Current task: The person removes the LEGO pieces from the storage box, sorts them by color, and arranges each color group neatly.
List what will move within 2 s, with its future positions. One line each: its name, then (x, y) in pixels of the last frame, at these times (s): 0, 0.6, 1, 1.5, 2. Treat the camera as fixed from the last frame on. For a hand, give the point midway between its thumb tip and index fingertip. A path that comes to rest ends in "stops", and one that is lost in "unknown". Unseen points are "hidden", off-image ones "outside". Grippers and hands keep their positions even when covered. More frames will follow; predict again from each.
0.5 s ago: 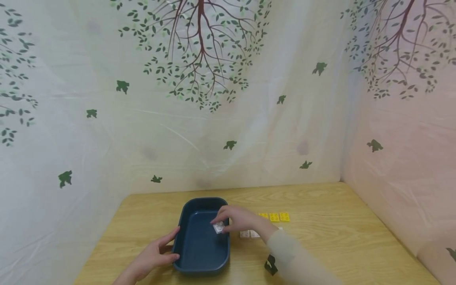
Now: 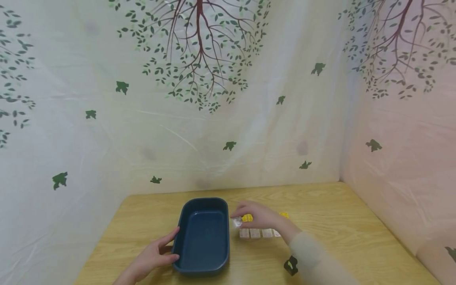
white LEGO brick: (237, 222) (266, 225) (281, 226) (287, 229) (289, 231)
right hand: (236, 222) (265, 225) (279, 226) (285, 227) (287, 231)

